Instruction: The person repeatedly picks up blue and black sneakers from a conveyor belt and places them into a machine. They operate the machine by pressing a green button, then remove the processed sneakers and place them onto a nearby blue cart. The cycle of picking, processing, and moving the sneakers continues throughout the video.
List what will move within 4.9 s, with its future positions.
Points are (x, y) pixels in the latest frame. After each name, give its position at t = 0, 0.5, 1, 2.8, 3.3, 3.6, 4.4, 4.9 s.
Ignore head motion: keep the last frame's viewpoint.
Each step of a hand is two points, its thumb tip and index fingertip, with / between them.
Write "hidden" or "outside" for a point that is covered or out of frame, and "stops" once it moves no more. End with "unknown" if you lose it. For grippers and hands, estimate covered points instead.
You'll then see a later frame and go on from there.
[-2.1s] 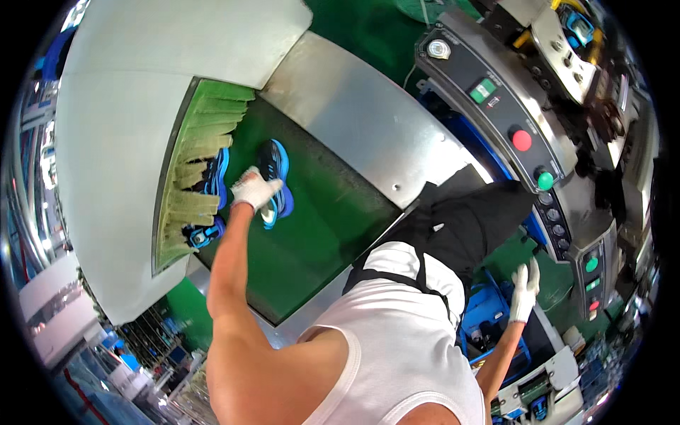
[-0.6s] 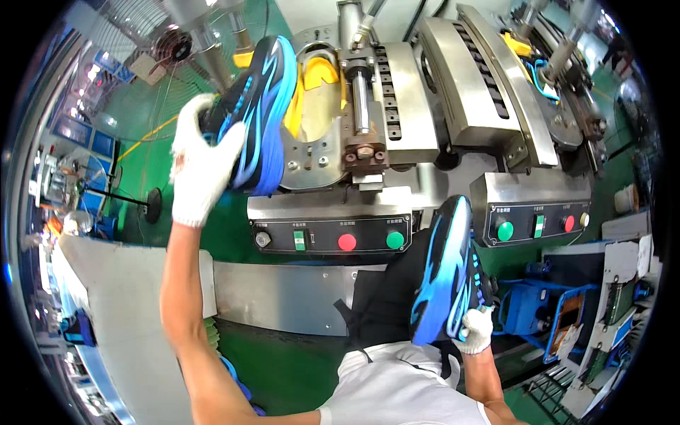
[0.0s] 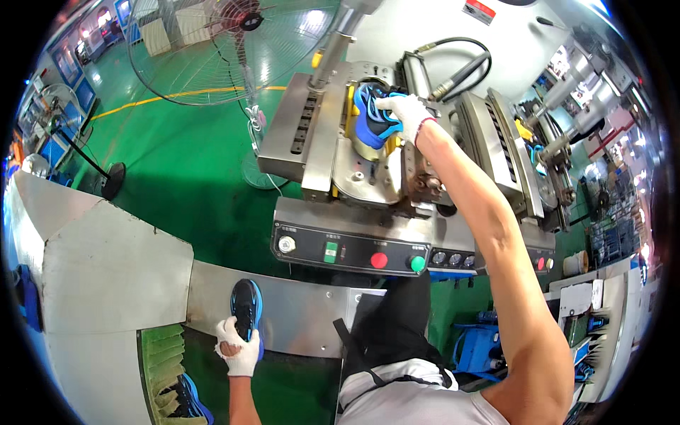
blue and black sneaker: (376, 117) (368, 125) (378, 93) stops
blue and black sneaker: (246, 311) (246, 313) (270, 327) (592, 322) stops
blue and black sneaker: outside outside outside outside outside outside outside (252, 406)
left hand: (250, 333)/(231, 320) (254, 334)/(235, 317) (258, 331)/(252, 323) (560, 341)/(570, 334) (518, 359)/(528, 352) (360, 352)/(360, 345) outside (244, 410)/(235, 410)
right hand: (375, 106)/(378, 107) (361, 120)/(370, 120) (381, 283)/(387, 252) (517, 336)/(522, 336) (471, 311)/(480, 298) (413, 311)/(412, 287) (415, 300)/(413, 278) (362, 368)/(351, 340)

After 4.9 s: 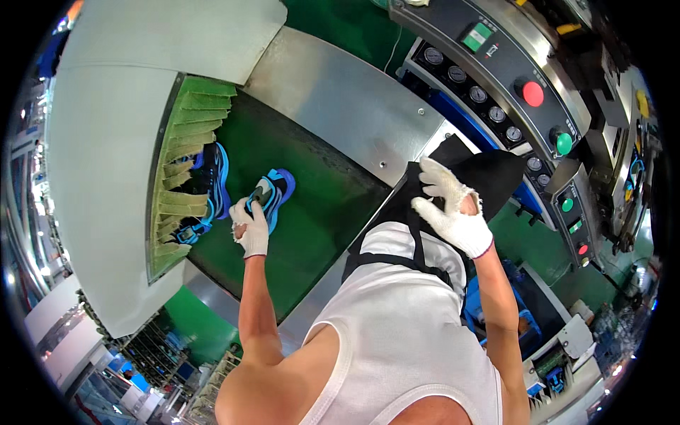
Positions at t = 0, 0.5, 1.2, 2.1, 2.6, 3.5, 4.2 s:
blue and black sneaker: hidden hidden (629, 171) (622, 265) (556, 201) (525, 229) (516, 387)
blue and black sneaker: (268, 199) (518, 182) (529, 272) (614, 270) (630, 167) (651, 181) (651, 181)
left hand: (256, 203)/(247, 200) (473, 176)/(484, 169) (637, 170)/(644, 149) (586, 236)/(598, 248) (475, 213)/(496, 221) (486, 220)/(499, 223) (502, 383)/(517, 399)
right hand: (416, 206)/(424, 166) (465, 193)/(477, 183) (504, 286)/(494, 287) (587, 276)/(583, 276) (623, 151)/(630, 162) (545, 183)/(575, 183) (494, 372)/(490, 372)

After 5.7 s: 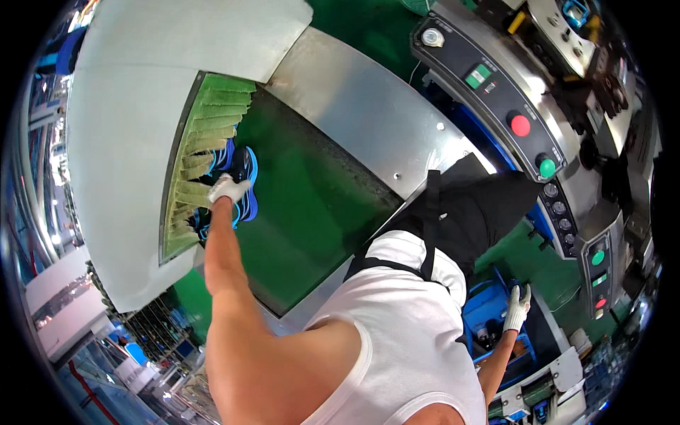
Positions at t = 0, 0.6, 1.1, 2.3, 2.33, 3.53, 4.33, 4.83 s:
blue and black sneaker: (575, 13) (575, 13) (572, 11) (334, 92) (334, 93) (352, 115) (506, 289) (530, 407)
blue and black sneaker: (243, 184) (424, 159) (547, 257) (584, 8) (581, 9) hidden hidden hidden
left hand: (248, 183)/(227, 179) (398, 177)/(409, 127) unknown
right hand: (517, 287)/(527, 286) (476, 179)/(454, 172) (543, 273)/(548, 245) unknown

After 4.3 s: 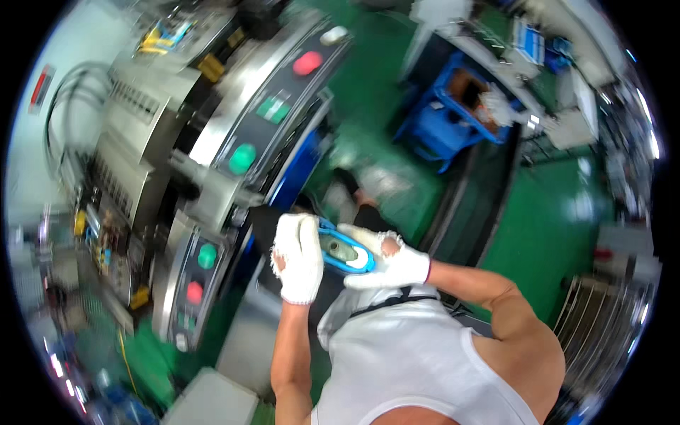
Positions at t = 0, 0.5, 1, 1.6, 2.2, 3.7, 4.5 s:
blue and black sneaker: (338, 248) (513, 33) hidden hidden hidden hidden (504, 2)
blue and black sneaker: (167, 38) (167, 38) hidden hidden hidden (202, 56) (279, 267)
blue and black sneaker: hidden hidden hidden (381, 417) (367, 404) (377, 163) (189, 40)
left hand: (304, 228)/(311, 225) (377, 229)/(369, 199) (330, 258)/(318, 248) (368, 423)/outside (367, 412)/(370, 412) (178, 45)/(172, 41) (291, 287)/(296, 265)
right hand: (350, 285)/(341, 232) (504, 38)/(504, 37) unknown

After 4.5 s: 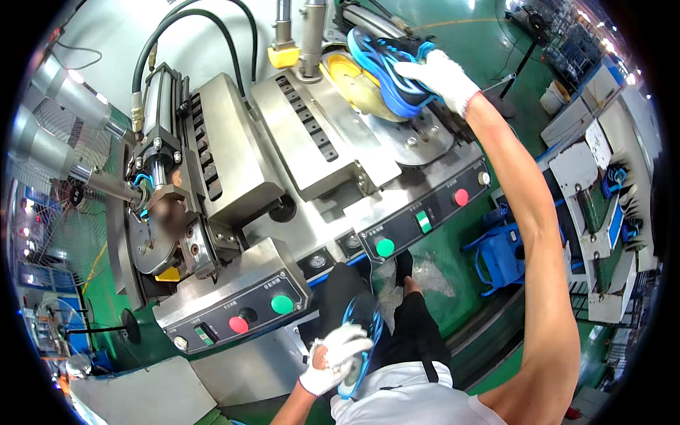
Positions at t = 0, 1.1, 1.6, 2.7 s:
blue and black sneaker: (359, 342) (365, 347) (569, 308) hidden
blue and black sneaker: (391, 70) (378, 81) (378, 81) hidden
left hand: (352, 359)/(371, 345) (367, 345)/(378, 335) (542, 364)/(571, 353) (328, 364)/(323, 358)
right hand: (404, 70)/(422, 68) (372, 269)/(393, 221) (505, 347)/(536, 333) (517, 272)/(516, 265)

